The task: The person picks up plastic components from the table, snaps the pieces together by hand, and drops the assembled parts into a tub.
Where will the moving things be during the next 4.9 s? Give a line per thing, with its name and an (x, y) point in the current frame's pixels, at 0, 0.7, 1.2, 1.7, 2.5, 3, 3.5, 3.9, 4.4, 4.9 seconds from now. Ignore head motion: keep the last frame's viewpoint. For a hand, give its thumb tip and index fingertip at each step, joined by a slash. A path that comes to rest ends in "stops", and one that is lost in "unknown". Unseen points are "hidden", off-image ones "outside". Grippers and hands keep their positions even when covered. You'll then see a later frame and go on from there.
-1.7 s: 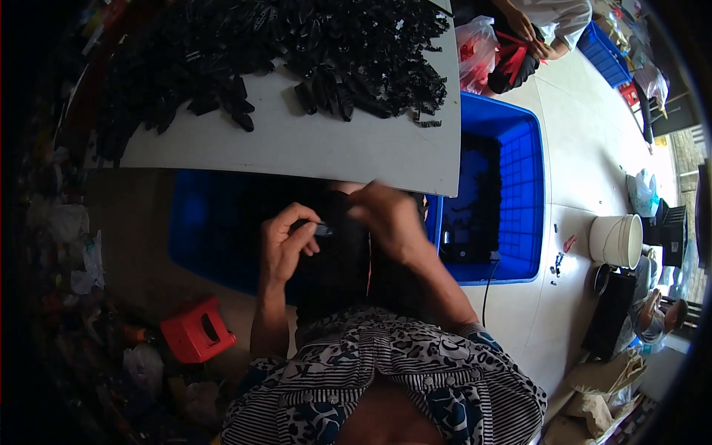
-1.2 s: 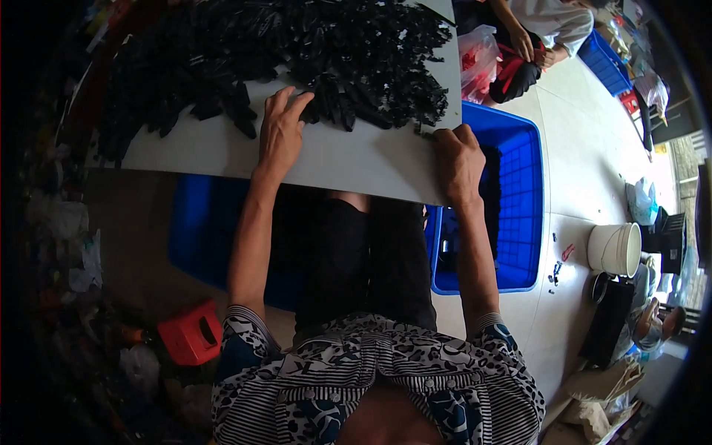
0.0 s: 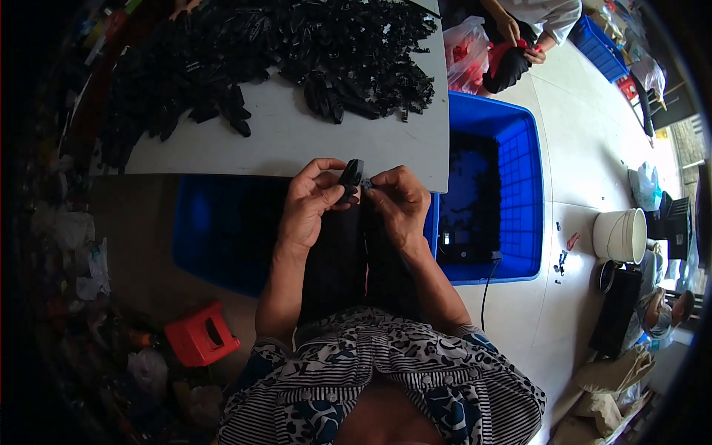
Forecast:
black oblong plastic shell: (350, 178) (331, 190) (332, 198) (324, 212) (310, 232) hidden hidden hidden hidden hidden
small black plastic insert: (366, 185) (345, 190) hidden hidden hidden hidden hidden hidden hidden hidden
black oblong plastic shell: hidden hidden hidden hidden hidden hidden (335, 109) (321, 132) (324, 129) (329, 135)
black oblong plastic shell: hidden hidden hidden hidden hidden (365, 109) (355, 110) (351, 127) stops
left hand: (342, 183)/(345, 167) (347, 200)/(347, 185) (343, 200)/(348, 193) (336, 210)/(336, 205) (317, 228)/(318, 223) (281, 192)/(282, 183) (335, 114)/(330, 88) (318, 131)/(318, 113) (309, 142)/(329, 119) (327, 140)/(339, 127)
right hand: (369, 192)/(375, 186) (357, 200)/(360, 192) (354, 206)/(355, 198) (348, 215)/(346, 207) (329, 231)/(333, 224) (396, 138)/(394, 130) (380, 129)/(368, 105) (385, 137)/(374, 118) (417, 121)/(414, 111) (413, 125)/(415, 120)

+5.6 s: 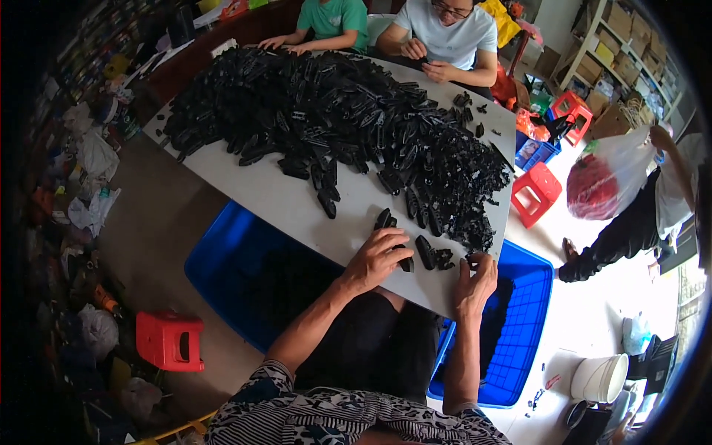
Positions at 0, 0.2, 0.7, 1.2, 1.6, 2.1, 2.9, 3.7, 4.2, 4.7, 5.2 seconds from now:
black oblong plastic shell: (405, 259) (403, 259) (404, 287) (394, 295) (385, 304) (386, 306) (385, 313) (384, 319) (387, 319) (375, 322) hidden
small black plastic insert: (472, 265) (470, 268) (460, 265) (419, 299) (404, 311) (403, 315) (397, 314) (389, 319) hidden hidden hidden
left hand: (394, 264)/(408, 252) (403, 266)/(409, 250) (398, 276)/(415, 282) (396, 303)/(396, 291) (385, 313)/(389, 301) (386, 313)/(392, 302) (387, 318)/(393, 306) (383, 302)/(392, 306) (390, 320)/(390, 319) (378, 325)/(379, 316) (357, 283)/(365, 266)
right hand: (465, 264)/(474, 263) (461, 265)/(472, 263) (454, 268)/(466, 265) (419, 307)/(426, 301) (410, 319)/(414, 313) (406, 322)/(411, 319) (397, 322)/(406, 318) (399, 326)/(403, 319) (400, 330)/(406, 324) (383, 330)/(386, 320) (450, 274)/(452, 264)

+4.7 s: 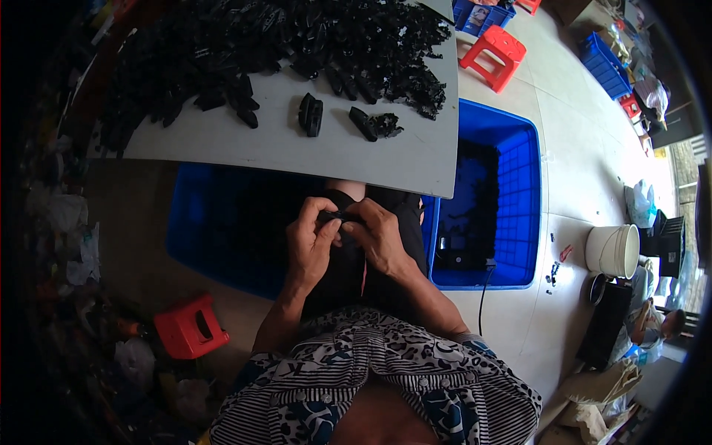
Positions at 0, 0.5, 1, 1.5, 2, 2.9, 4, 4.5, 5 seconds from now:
black oblong plastic shell: (363, 123) (363, 123) (359, 130) (339, 161) (344, 186) (347, 197) (332, 219) hidden hidden
small black plastic insert: (395, 130) (399, 130) (400, 134) (392, 175) (380, 193) (363, 194) hidden hidden hidden
black oblong plastic shell: (305, 112) (305, 112) (305, 112) (305, 112) (305, 112) (305, 112) (305, 112) (302, 108) (328, 132)
small black plastic insert: hidden hidden (379, 120) (379, 120) (379, 120) (379, 120) (379, 120) (367, 124) (378, 149)
left hand: (337, 219)/(333, 209) (305, 182)/(304, 160) (353, 136)/(356, 119) (336, 163)/(340, 152) (348, 194)/(345, 177) (358, 202)/(358, 187) (322, 215)/(326, 213) (325, 128)/(306, 120) (328, 143)/(320, 132)
right hand: (347, 224)/(347, 212) (405, 140)/(403, 129) (401, 140)/(404, 135) (397, 176)/(400, 167) (386, 193)/(390, 190) (364, 199)/(368, 192) (350, 210)/(352, 198) (380, 134)/(381, 132) (382, 161)/(384, 151)

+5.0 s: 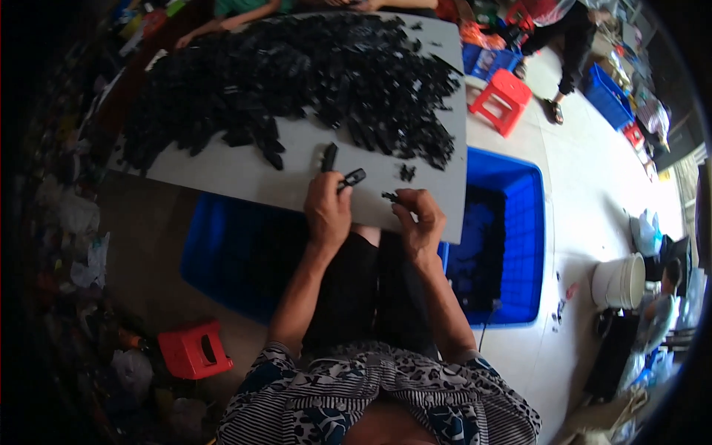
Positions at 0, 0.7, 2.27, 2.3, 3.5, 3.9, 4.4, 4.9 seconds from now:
black oblong plastic shell: (349, 180) (368, 233) (355, 239) (355, 239) hidden hidden hidden hidden
small black plastic insert: (393, 198) (384, 235) hidden hidden hidden hidden hidden hidden
black oblong plastic shell: (329, 157) (329, 157) (329, 157) (329, 157) (329, 157) (340, 158) (374, 194) (374, 207)
small black plastic insert: (412, 174) (412, 174) (412, 174) (412, 174) (411, 175) (413, 194) (413, 217) (414, 215)
left hand: (348, 190)/(341, 180) (374, 238)/(376, 225) (359, 232)/(363, 235) (360, 233)/(363, 235) (298, 224)/(293, 213) (337, 165)/(329, 154) (365, 195)/(370, 194) (371, 216)/(372, 204)
right hand: (396, 209)/(398, 200) (385, 242)/(393, 235) (371, 249)/(375, 238) (371, 249)/(374, 238) (421, 186)/(415, 174) (417, 197)/(417, 194) (422, 211)/(409, 202) (422, 213)/(420, 207)

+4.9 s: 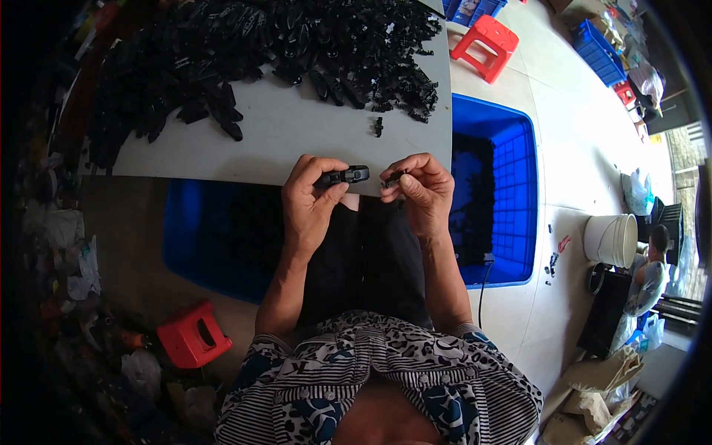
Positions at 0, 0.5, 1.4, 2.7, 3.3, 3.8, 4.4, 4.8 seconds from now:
black oblong plastic shell: (343, 176) (344, 190) (320, 206) hidden hidden hidden hidden hidden
small black plastic insert: (393, 178) (365, 189) hidden hidden hidden hidden hidden hidden
black oblong plastic shell: hidden (317, 85) (317, 85) (302, 112) (337, 172) (336, 186) (329, 204) (327, 209)
small black plastic insert: (378, 127) (378, 127) (378, 127) (379, 160) (353, 183) (354, 192) (347, 202) hidden
left hand: (344, 181)/(343, 168) (354, 196)/(356, 182) (329, 204)/(328, 203) (308, 126)/(302, 103) (338, 188)/(329, 160) (339, 199)/(337, 173) (342, 209)/(344, 191) (335, 206)/(339, 198)
right hand: (403, 175)/(400, 167) (358, 195)/(367, 185) (339, 207)/(343, 198) (385, 172)/(389, 166) (363, 188)/(366, 183) (360, 196)/(364, 191) (353, 208)/(360, 202) (352, 213)/(355, 203)

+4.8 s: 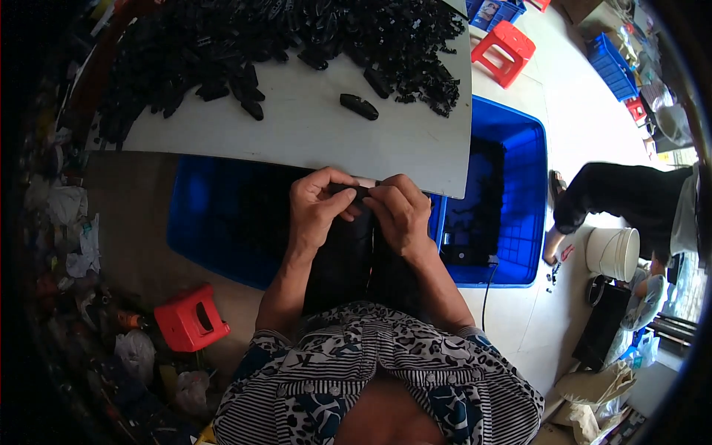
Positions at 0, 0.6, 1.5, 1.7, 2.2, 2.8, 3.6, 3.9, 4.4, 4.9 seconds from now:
black oblong plastic shell: (348, 191) (312, 216) hidden hidden hidden hidden hidden hidden hidden hidden
black oblong plastic shell: (359, 107) (359, 107) (331, 116) (346, 133) (361, 153) (360, 164) (350, 172) (345, 175) (329, 197) hidden
small black plastic insert: hidden hidden (411, 116) (412, 132) (412, 142) (414, 159) (367, 171) (363, 175) hidden hidden
left hand: (353, 191)/(357, 183) (300, 210)/(305, 204) (334, 124)/(326, 115) (340, 130)/(344, 129) (364, 158)/(358, 145) (363, 169)/(358, 156) (360, 179)/(362, 163) (355, 178)/(356, 168) (331, 194)/(334, 190) (290, 199)/(290, 190)
right hand: (370, 199)/(373, 189) (353, 187)/(355, 179) (411, 122)/(415, 115) (420, 128)/(413, 114) (422, 143)/(409, 120) (426, 160)/(410, 140) (372, 178)/(380, 171) (368, 183)/(372, 176) (344, 196)/(353, 188) (377, 99)/(388, 90)

